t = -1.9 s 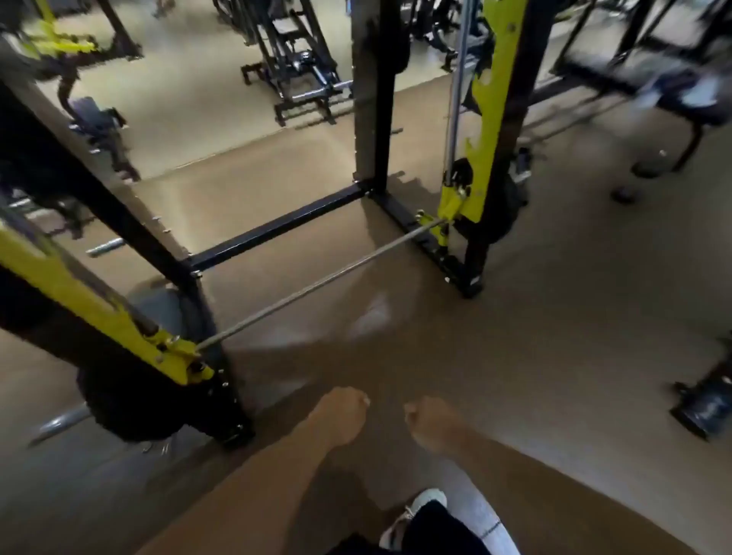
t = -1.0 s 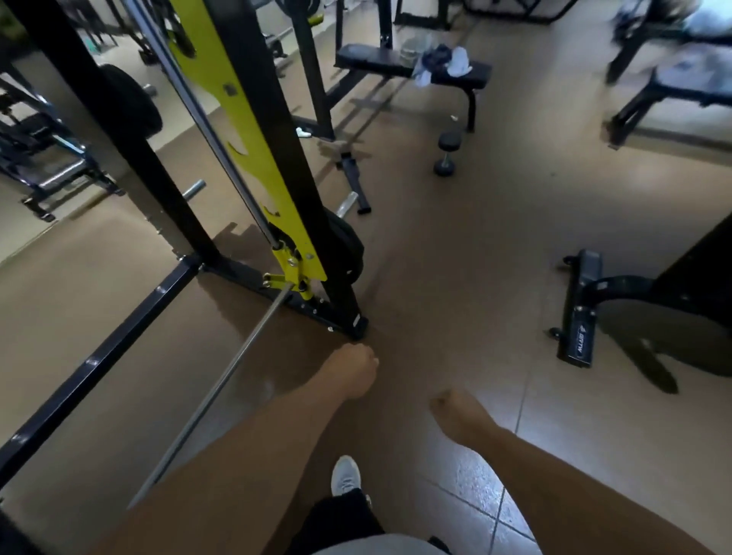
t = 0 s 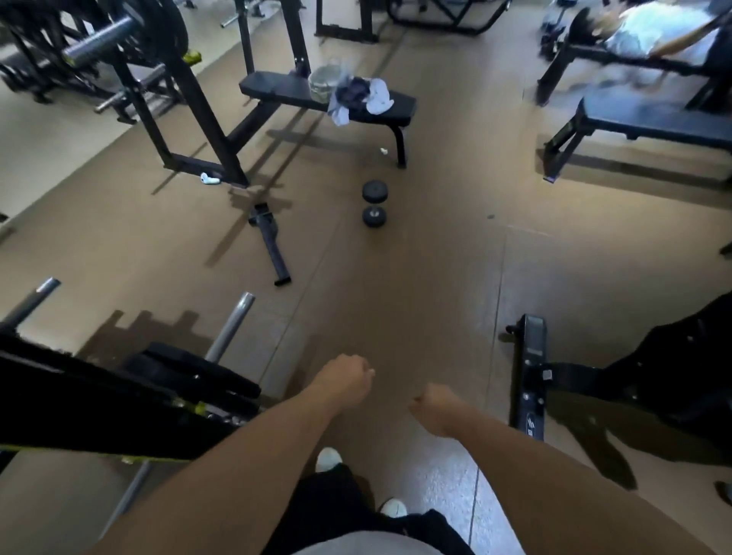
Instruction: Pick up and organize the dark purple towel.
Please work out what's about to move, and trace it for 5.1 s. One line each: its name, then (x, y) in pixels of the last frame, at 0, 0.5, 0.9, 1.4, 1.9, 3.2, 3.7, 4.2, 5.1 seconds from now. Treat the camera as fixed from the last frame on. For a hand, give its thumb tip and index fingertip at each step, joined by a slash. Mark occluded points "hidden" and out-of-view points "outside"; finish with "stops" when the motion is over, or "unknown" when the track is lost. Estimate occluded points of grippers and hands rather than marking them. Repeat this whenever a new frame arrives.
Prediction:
dark purple towel: (353, 93) (353, 93) (353, 93) (353, 93) (353, 93) (353, 93) (353, 93) (358, 97) (359, 56)
left hand: (370, 369)/(363, 377) (392, 237)/(385, 248) (418, 168)/(412, 180) (412, 99)/(411, 108) (382, 60)/(381, 70) (346, 58)/(347, 63) (353, 82)/(353, 80) (354, 91)/(350, 86) (345, 29)/(349, 26)
right hand: (414, 406)/(420, 420) (431, 252)/(428, 262) (446, 179)/(444, 191) (438, 109)/(434, 120) (408, 64)/(405, 75) (363, 52)/(364, 58) (359, 88)/(359, 83) (357, 93)/(356, 89) (374, 48)/(371, 47)

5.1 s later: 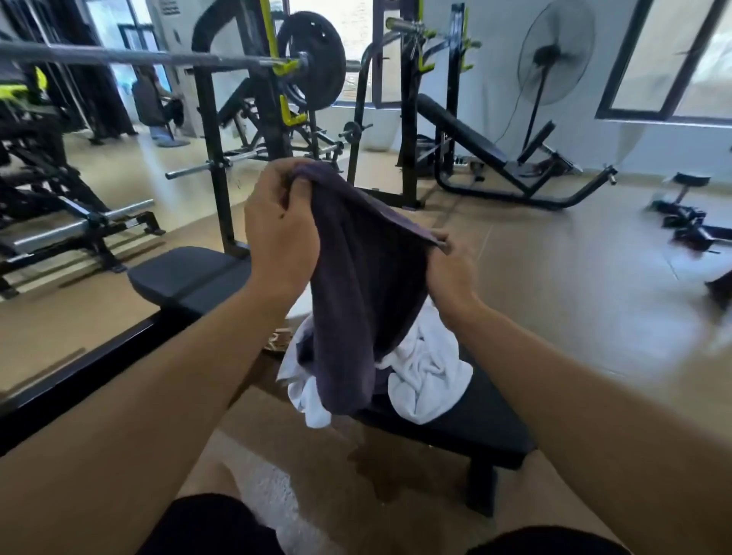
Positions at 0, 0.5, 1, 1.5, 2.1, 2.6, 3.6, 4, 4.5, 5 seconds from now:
dark purple towel: (360, 280) (406, 342) (397, 366) (410, 382) (409, 372) (388, 351) (390, 352) (389, 354) (389, 350) (390, 347)
left hand: (299, 177)/(317, 165) (319, 262)/(321, 246) (333, 304)/(333, 286) (377, 340)/(378, 341) (368, 323)/(362, 338) (372, 303)/(373, 307) (376, 316)/(375, 320) (378, 315)/(373, 314) (374, 307)/(371, 322) (371, 307)/(382, 312)
right hand: (425, 245)/(414, 238) (408, 260)/(409, 254) (397, 331)/(412, 307) (438, 367)/(445, 354) (445, 350)/(450, 358) (394, 321)/(379, 303) (394, 301)/(394, 296) (395, 302)/(390, 295) (381, 313)/(402, 311) (383, 301)/(390, 305)

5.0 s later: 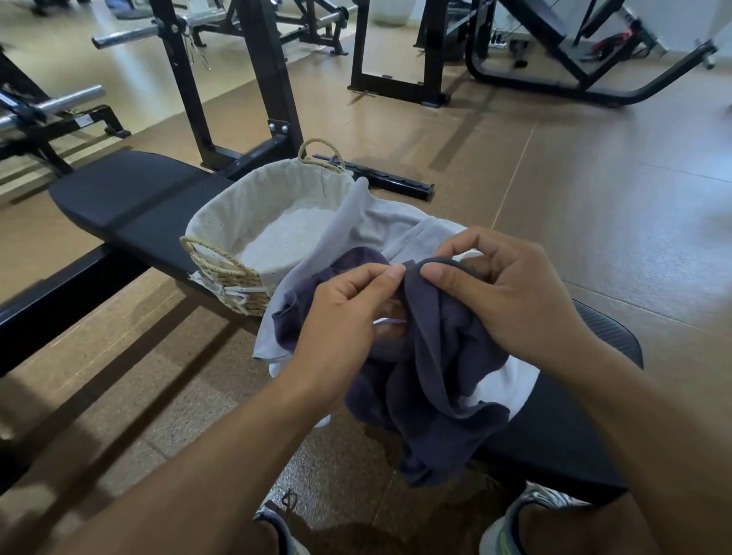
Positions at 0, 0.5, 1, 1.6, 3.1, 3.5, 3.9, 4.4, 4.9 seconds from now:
dark purple towel: (440, 366) (442, 371) (441, 377) (399, 349) (315, 389) (323, 500) (430, 352) (431, 340) (433, 366)
left hand: (399, 271)/(419, 282) (393, 278)/(416, 281) (424, 271)/(423, 293) (316, 227)/(328, 248) (104, 291)/(113, 309) outside (318, 252)/(274, 273) (319, 235)/(296, 265) (340, 260)/(324, 257)
right hand: (427, 267)/(438, 271) (429, 270)/(434, 268) (423, 274)/(426, 272) (426, 306)/(444, 304) (479, 302)/(480, 296) (599, 338)/(537, 318) (533, 205)/(528, 227) (529, 206)/(522, 216) (492, 236)/(495, 245)

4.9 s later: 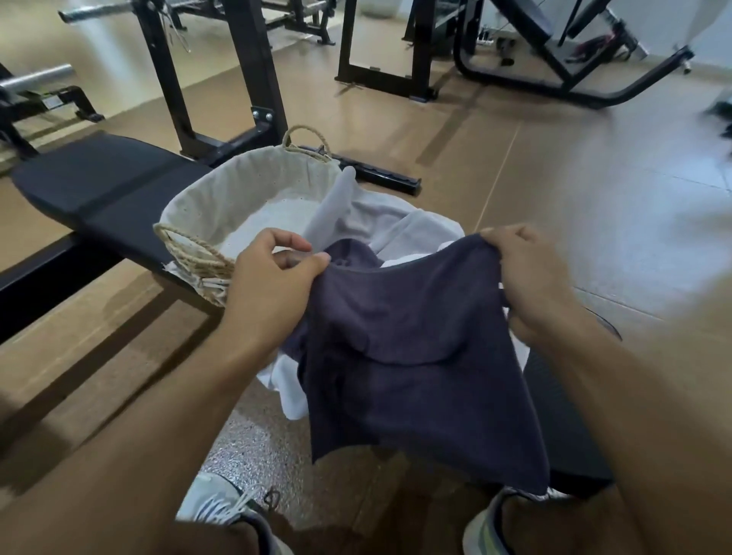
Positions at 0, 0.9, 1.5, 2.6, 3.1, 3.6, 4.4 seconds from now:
dark purple towel: (421, 360) (404, 393) (411, 380) (381, 402) (365, 367) (417, 332) (414, 334)
left hand: (325, 250)/(309, 247) (366, 271)/(376, 253) (392, 330)/(413, 285) (409, 345)/(376, 321) unknown
right hand: (482, 228)/(485, 237) (378, 291)/(398, 290) (388, 297)/(414, 291) (408, 332)/(413, 302) (399, 401)/(411, 385) (537, 325)/(539, 319) (535, 293)/(542, 294)

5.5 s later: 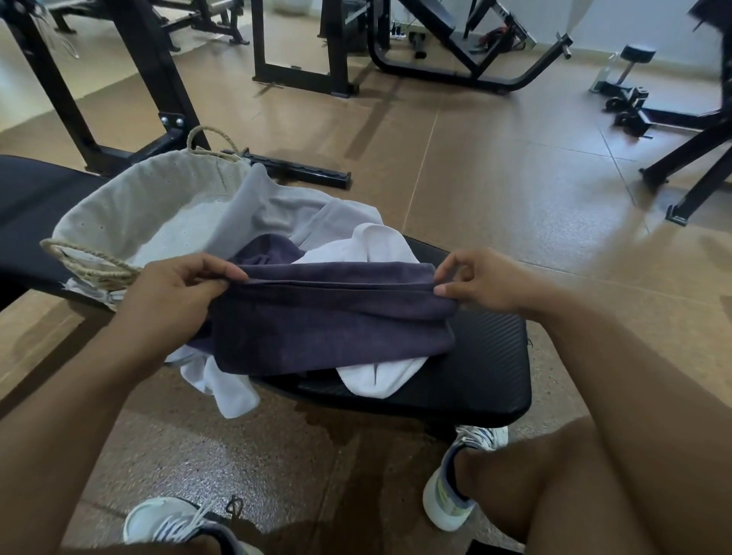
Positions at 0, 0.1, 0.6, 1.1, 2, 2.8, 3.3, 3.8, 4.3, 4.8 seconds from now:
dark purple towel: (334, 318) (335, 318) (334, 316) (334, 316) (335, 316) (338, 316) (336, 315) (333, 316) (342, 302) (340, 331)
left hand: (225, 279)/(247, 276) (233, 277)/(248, 273) (238, 263)/(238, 273) (237, 264)/(236, 269) (240, 265)/(235, 253) (250, 269)/(242, 260) (239, 264)/(237, 265) (234, 260)/(233, 267) (227, 279)/(227, 278) (229, 282)/(228, 273)
right hand: (436, 290)/(440, 285) (438, 288)/(450, 283) (420, 287)/(427, 277) (420, 267)/(431, 269) (413, 286)/(417, 279) (410, 287)/(415, 273) (422, 280)/(429, 266) (415, 275)/(428, 274) (451, 247)/(435, 238) (422, 270)/(425, 279)

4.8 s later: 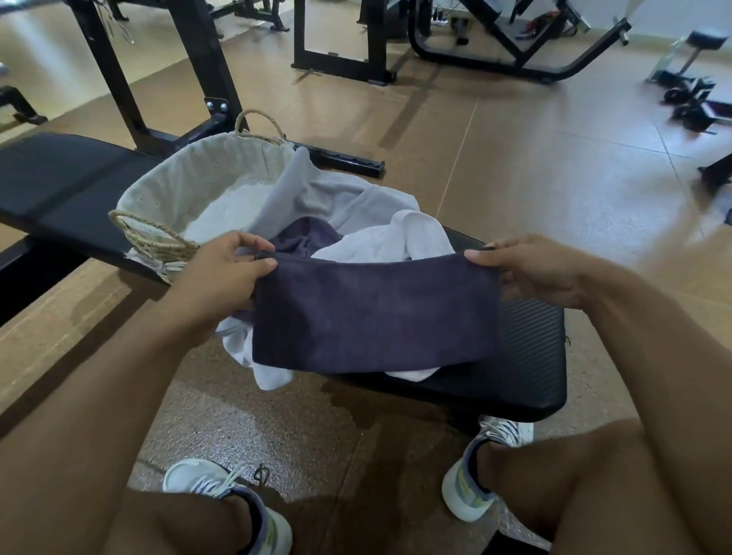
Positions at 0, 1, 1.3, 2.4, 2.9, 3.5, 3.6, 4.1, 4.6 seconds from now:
dark purple towel: (377, 314) (361, 341) (372, 351) (380, 314) (372, 293) (373, 313) (375, 314) (386, 305) (378, 321)
left hand: (275, 259)/(274, 251) (325, 275)/(347, 267) (374, 333)/(369, 266) (354, 276)/(370, 268) (342, 288)/(346, 255) (306, 304)/(323, 300) (316, 333)/(325, 308) (358, 336)/(348, 303) (356, 302)/(359, 283)
right hand: (463, 258)/(466, 267) (339, 313)/(376, 272) (376, 328)/(372, 274) (420, 303)/(411, 272) (401, 283)/(413, 260) (407, 334)/(416, 301) (406, 348)/(413, 306) (416, 307)/(418, 279) (382, 329)/(371, 282)

